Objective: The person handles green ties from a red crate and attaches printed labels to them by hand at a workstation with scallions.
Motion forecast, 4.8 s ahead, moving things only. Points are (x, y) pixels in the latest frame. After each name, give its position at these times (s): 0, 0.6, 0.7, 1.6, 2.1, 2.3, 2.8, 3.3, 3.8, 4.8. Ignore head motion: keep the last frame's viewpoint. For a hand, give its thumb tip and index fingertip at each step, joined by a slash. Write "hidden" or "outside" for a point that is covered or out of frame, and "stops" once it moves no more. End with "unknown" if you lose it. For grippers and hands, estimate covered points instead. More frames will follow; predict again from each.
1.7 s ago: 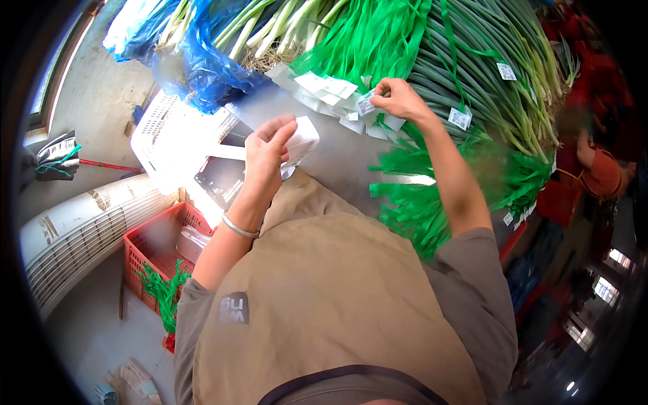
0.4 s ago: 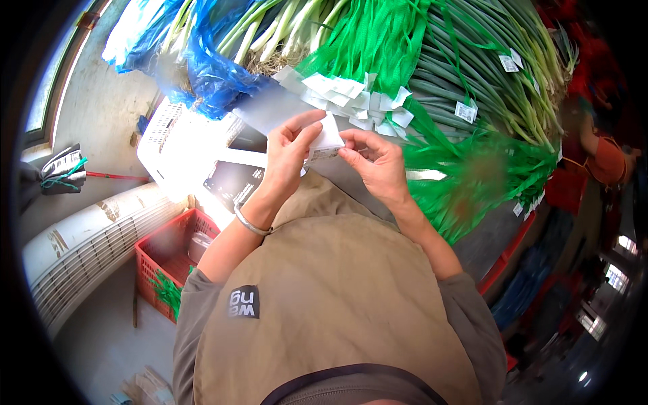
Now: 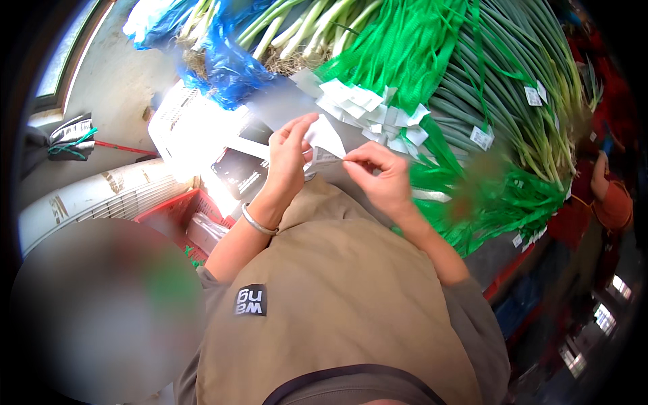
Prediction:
white label backing strip: (323, 137) (288, 140) (287, 138) (330, 139) (314, 128) (316, 129) (316, 143) (323, 143) (310, 128) (326, 148)
printed white label: (328, 154) (349, 107) (353, 105) (550, 83) stops
printed white label: hidden hidden hidden (331, 155) (363, 93) (351, 96) (552, 86) hidden hidden hidden
printed white label: hidden hidden hidden hidden hidden hidden hidden (314, 172) (373, 96) (548, 94)
left hand: (305, 123)/(313, 119) (277, 128)/(284, 122) (290, 138)/(289, 123) (326, 120)/(337, 115) (297, 111)/(309, 109) (304, 119)/(309, 109) (309, 140)/(318, 126) (313, 127)/(329, 122) (297, 113)/(307, 112) (319, 138)/(328, 130)
right hand: (354, 158)/(350, 154) (357, 100)/(350, 103) (375, 106)/(371, 112) (354, 155)/(352, 143) (385, 107)/(382, 108) (370, 96)/(369, 100) (539, 104)/(546, 101) (348, 157)/(346, 145) (393, 110)/(391, 112) (354, 166)/(350, 147)

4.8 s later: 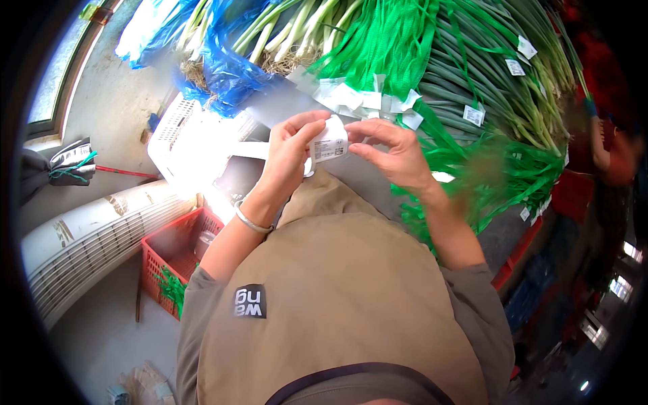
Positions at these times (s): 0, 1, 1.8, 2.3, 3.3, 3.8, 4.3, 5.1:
white label backing strip: (329, 135) (304, 125) (317, 138) (319, 137) (326, 141) (338, 145) (410, 142) (359, 152)
printed white label: (330, 149) (372, 85) (516, 24) stops
printed white label: hidden hidden (319, 151) (373, 106) (516, 32) stops
printed white label: hidden hidden hidden hidden hidden (339, 158) (403, 160) (418, 69)
left hand: (321, 126)/(329, 119) (308, 127)/(303, 114) (310, 126)/(321, 123) (307, 123)/(314, 121) (336, 152)/(333, 128) (336, 134)/(342, 126) (408, 128)/(413, 124) (358, 127)/(368, 137)
right hand: (358, 148)/(352, 131) (389, 86)/(389, 90) (340, 151)/(335, 141) (390, 104)/(385, 109) (407, 88)/(409, 71) (357, 161)/(354, 143) (421, 162)/(424, 152) (414, 118)/(427, 86)

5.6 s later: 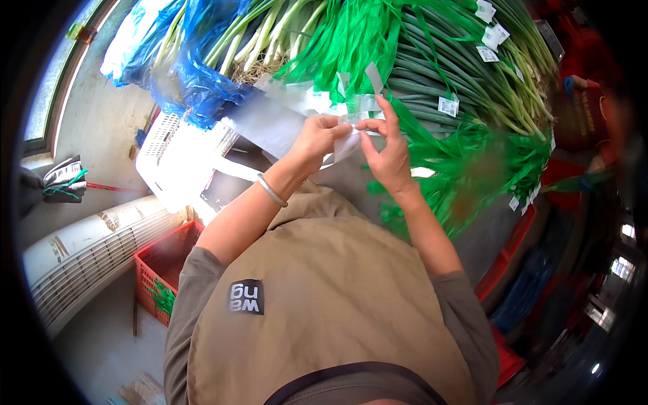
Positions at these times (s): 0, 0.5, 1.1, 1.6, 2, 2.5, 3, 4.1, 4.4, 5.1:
white label backing strip: (344, 144) (332, 155) (338, 152) (320, 138) (277, 137) (284, 150) (395, 176) (297, 141) (300, 138) (308, 146)
printed white label: (374, 78) (360, 131) (356, 127) (393, 115) (425, 106) stops
printed white label: hidden hidden hidden hidden (276, 153) (286, 165) (369, 105) (383, 113) stops
printed white label: hidden hidden hidden hidden hidden hidden hidden (295, 154) (350, 127) (453, 87)
left hand: (349, 124)/(353, 130) (347, 130)/(345, 136) (351, 132)/(351, 139) (319, 139)/(327, 129) (267, 124)/(280, 121) (274, 130)/(283, 128) (395, 189)/(411, 155) (290, 129)/(302, 126) (293, 121)/(302, 122) (305, 134)/(314, 131)
right hand: (363, 135)/(379, 102) (367, 132)/(372, 135) (361, 126)/(370, 122) (551, 78)/(546, 74) (288, 157)/(288, 140) (309, 161)/(309, 154) (378, 105)/(381, 104) (313, 153)/(311, 144) (362, 132)/(362, 131) (469, 103)/(479, 87)

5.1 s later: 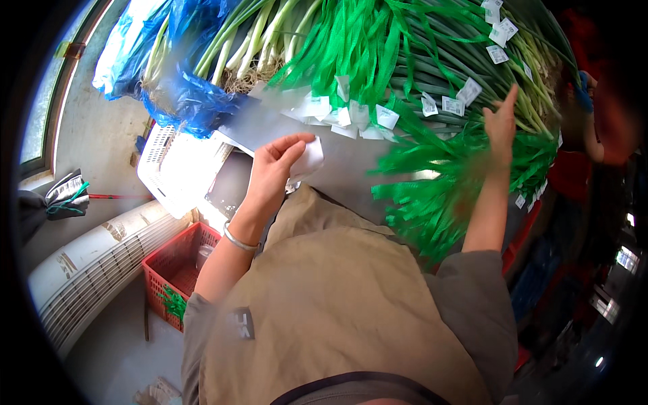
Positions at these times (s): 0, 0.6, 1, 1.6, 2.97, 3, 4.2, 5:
white label backing strip: (308, 158) (317, 153) (325, 147) (362, 165) (311, 146) (308, 147) (362, 160) (339, 165)
printed white label: hidden (317, 167) (394, 126) (403, 125) (452, 103) stops
printed white label: hidden hidden hidden hidden hidden hidden (396, 144) (394, 131)
left hand: (304, 147)/(313, 142) (306, 136)/(319, 134) (317, 128)/(328, 130) (372, 140)/(367, 151) (306, 134)/(314, 130) (303, 135)/(312, 131) (370, 145)/(369, 148) (345, 167)/(347, 156)
right hand: (475, 104)/(486, 86) (337, 170)/(336, 164) (408, 129)/(407, 130) (418, 126)/(415, 128) (346, 149)/(344, 129) (337, 153)/(335, 135) (409, 140)/(409, 144) (403, 138)/(405, 132)

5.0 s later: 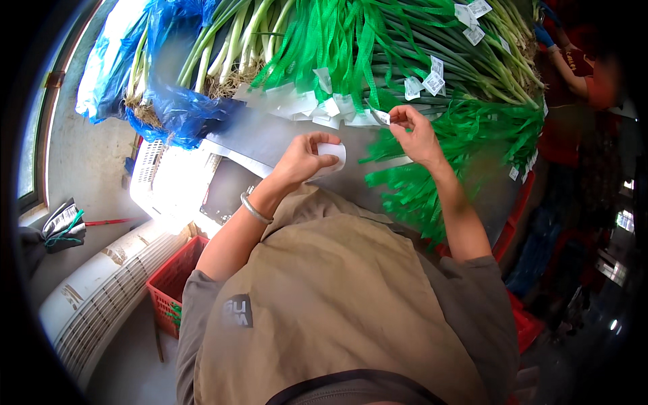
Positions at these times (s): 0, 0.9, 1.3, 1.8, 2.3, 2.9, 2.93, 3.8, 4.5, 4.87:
white label backing strip: (331, 157) (324, 168) (326, 143) (307, 165) (310, 153) (312, 155) (313, 154) (307, 170) stops
printed white label: (381, 116) (481, 83) hidden hidden hidden hidden hidden hidden hidden hidden
left hand: (337, 158)/(338, 147) (326, 176)/(335, 163) (317, 128)/(325, 121) (302, 141)/(307, 135) (303, 131)/(312, 129) (307, 132)/(316, 129) (307, 132)/(316, 129) (300, 125)/(306, 126) stops
right hand: (390, 123)/(392, 117) (486, 82)/(489, 68) (339, 157)/(345, 135) (323, 160)/(324, 147) (329, 160)/(331, 145) (328, 157)/(328, 143) (327, 158)/(330, 147) (325, 158)/(326, 149) stops

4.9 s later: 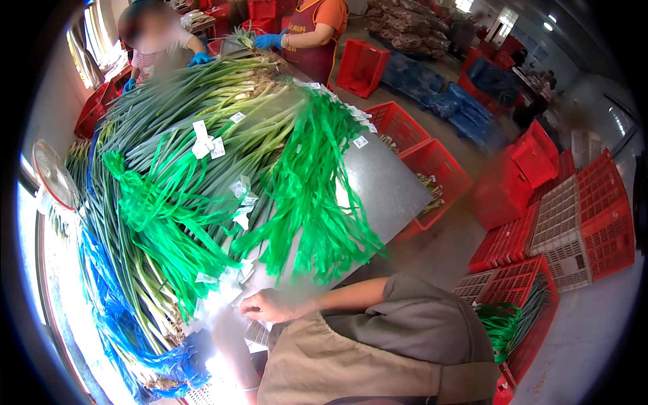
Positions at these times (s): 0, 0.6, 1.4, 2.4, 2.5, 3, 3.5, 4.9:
left hand: (222, 316)/(227, 311) (222, 317)/(224, 309) (127, 308)/(120, 302) (136, 303)/(116, 291) (137, 302)/(116, 290) (140, 310)/(113, 295) (237, 340)/(217, 324) (247, 326)/(237, 312)

